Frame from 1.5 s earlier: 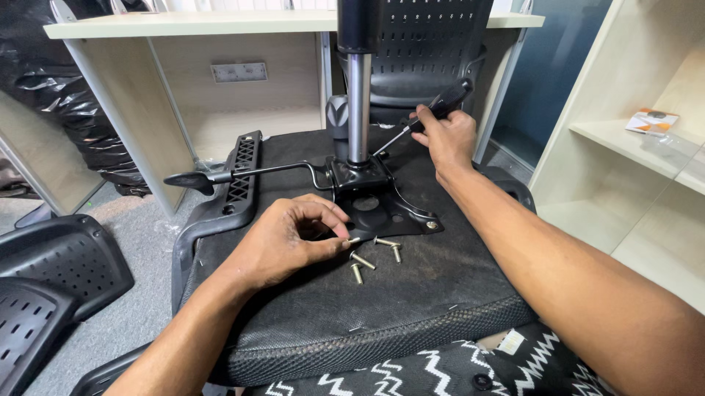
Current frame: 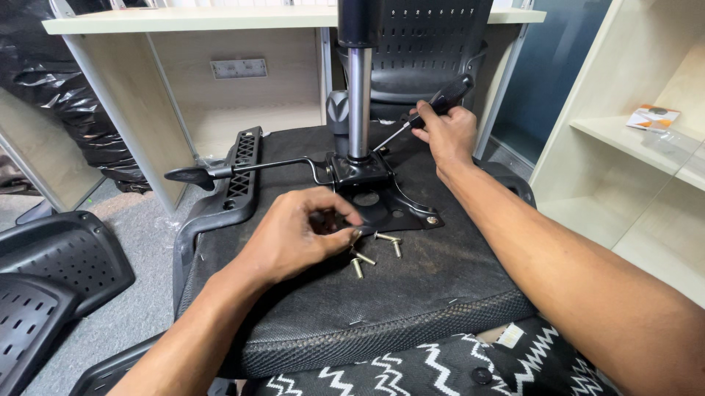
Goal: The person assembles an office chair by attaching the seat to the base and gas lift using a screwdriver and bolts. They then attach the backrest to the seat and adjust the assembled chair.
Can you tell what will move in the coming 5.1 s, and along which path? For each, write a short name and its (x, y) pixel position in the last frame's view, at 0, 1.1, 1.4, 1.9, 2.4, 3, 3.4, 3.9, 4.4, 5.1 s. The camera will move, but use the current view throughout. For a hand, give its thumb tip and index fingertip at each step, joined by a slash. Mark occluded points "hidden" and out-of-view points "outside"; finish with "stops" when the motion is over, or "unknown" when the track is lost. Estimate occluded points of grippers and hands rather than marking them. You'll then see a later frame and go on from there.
silver bolt: (356, 238) (355, 241) (353, 243) (350, 214) (324, 177) (297, 131) (300, 147) hidden hidden hidden
left hand: (346, 237)/(351, 226) (342, 257)/(343, 235) (346, 251)/(357, 235) (338, 219)/(343, 217) (310, 185)/(314, 172) (292, 128)/(295, 121) (297, 148)/(299, 138) (287, 150)/(278, 144) (292, 157)/(289, 146) (294, 154)/(287, 145)
right hand: (420, 103)/(419, 110) (420, 102)/(419, 111) (419, 102)/(419, 110) (420, 101)/(418, 110) (418, 102)/(416, 109) (419, 102)/(418, 111) (421, 102)/(420, 113) (421, 105)/(418, 116) (418, 105)/(417, 117) (419, 111)/(418, 124)

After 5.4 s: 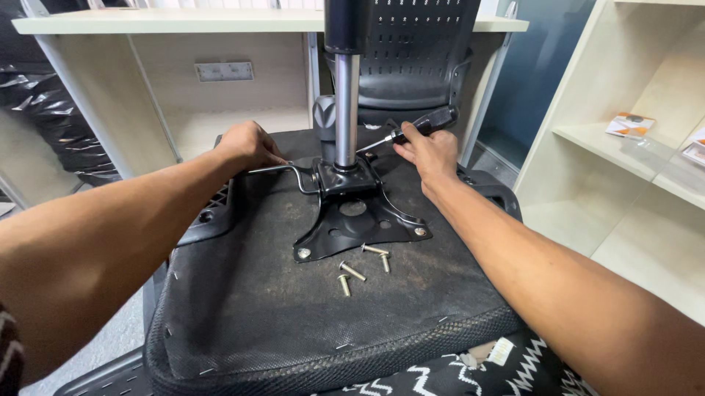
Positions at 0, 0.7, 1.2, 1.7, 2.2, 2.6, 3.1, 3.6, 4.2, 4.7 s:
black-handled screwdriver: (409, 131) (408, 127) (406, 126) (405, 126) (404, 126) (404, 125) (419, 110) (449, 72) (270, 67) (238, 68)
left hand: (283, 168)/(273, 158) (273, 158)/(272, 150) (277, 155)/(278, 148) (283, 156)/(283, 148) (281, 158)/(285, 151) (286, 157)/(287, 149) (282, 161)/(286, 143) (286, 161)/(278, 143) (273, 158)/(282, 157) (265, 155)/(251, 130)
right hand: (404, 124)/(405, 137) (407, 118)/(407, 130) (405, 116)/(404, 129) (405, 117)/(403, 128) (404, 117)/(402, 126) (403, 117)/(401, 127) (422, 101)/(419, 105) (470, 62)/(457, 54) (249, 57)/(255, 43) (230, 66)/(255, 10)

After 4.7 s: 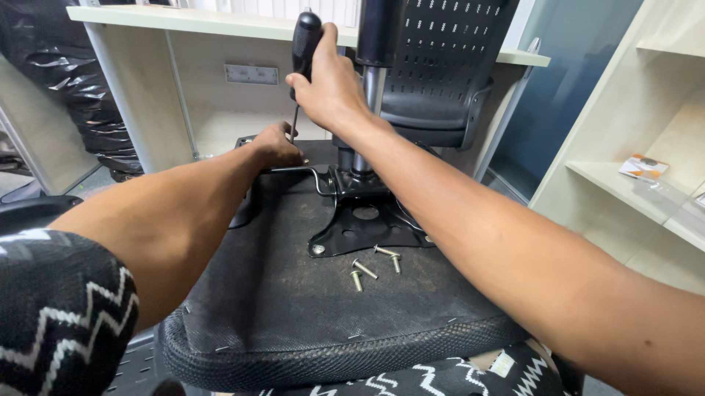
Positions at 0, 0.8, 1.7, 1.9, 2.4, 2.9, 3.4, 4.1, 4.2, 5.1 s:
black-handled screwdriver: (300, 79) (305, 92) (305, 95) stops
left hand: (300, 160)/(290, 136) (307, 157)/(305, 148) (303, 160)/(299, 149) (303, 160)/(299, 149) (304, 159)/(300, 149) (311, 147)/(309, 145) (310, 143)/(308, 145) (310, 143)/(312, 147) (312, 145)/(310, 148) (306, 140)/(308, 142)
right hand: (294, 77)/(324, 33) (296, 88)/(326, 38) (300, 88)/(331, 44) (299, 88)/(332, 42) (296, 89)/(329, 41) (292, 91)/(321, 58) (294, 89)/(323, 62) (304, 93)/(315, 27) (297, 94)/(310, 28) (288, 101)/(317, 72)

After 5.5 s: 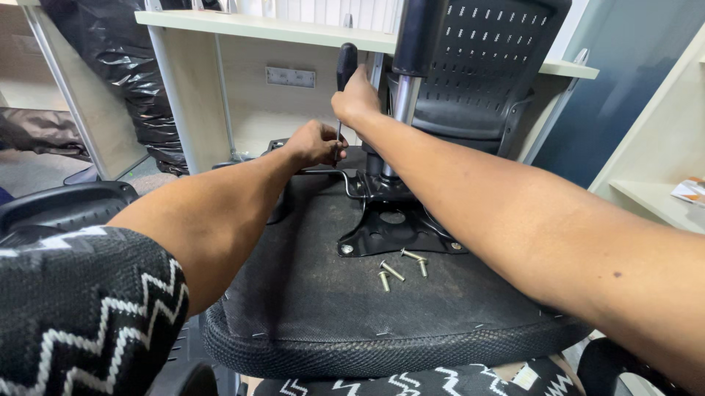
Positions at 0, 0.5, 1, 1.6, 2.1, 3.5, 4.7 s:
right hand: (341, 96)/(359, 71) (327, 103)/(355, 81) (332, 91)/(349, 75) (327, 94)/(351, 78) (322, 100)/(349, 82) (328, 97)/(352, 81) (322, 105)/(349, 88)

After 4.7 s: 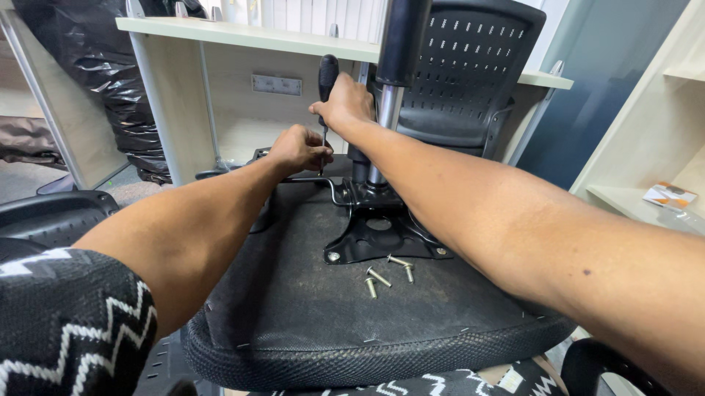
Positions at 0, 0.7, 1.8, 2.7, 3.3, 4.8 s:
right hand: (311, 110)/(337, 94) (310, 104)/(342, 66) (311, 84)/(330, 54) (321, 75)/(325, 52) (309, 69)/(327, 53) (307, 79)/(331, 63)

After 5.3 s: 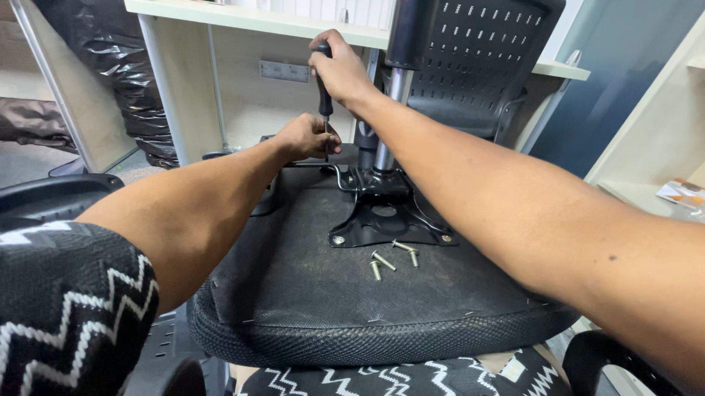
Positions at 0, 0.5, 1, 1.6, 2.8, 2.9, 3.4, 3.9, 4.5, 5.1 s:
right hand: (312, 56)/(316, 46) (306, 62)/(330, 40) (302, 49)/(306, 52) (306, 49)/(304, 45) (304, 63)/(327, 57) (299, 57)/(313, 58) (304, 60)/(329, 63) (306, 60)/(332, 56) (326, 69)/(331, 55) (309, 72)/(315, 48)

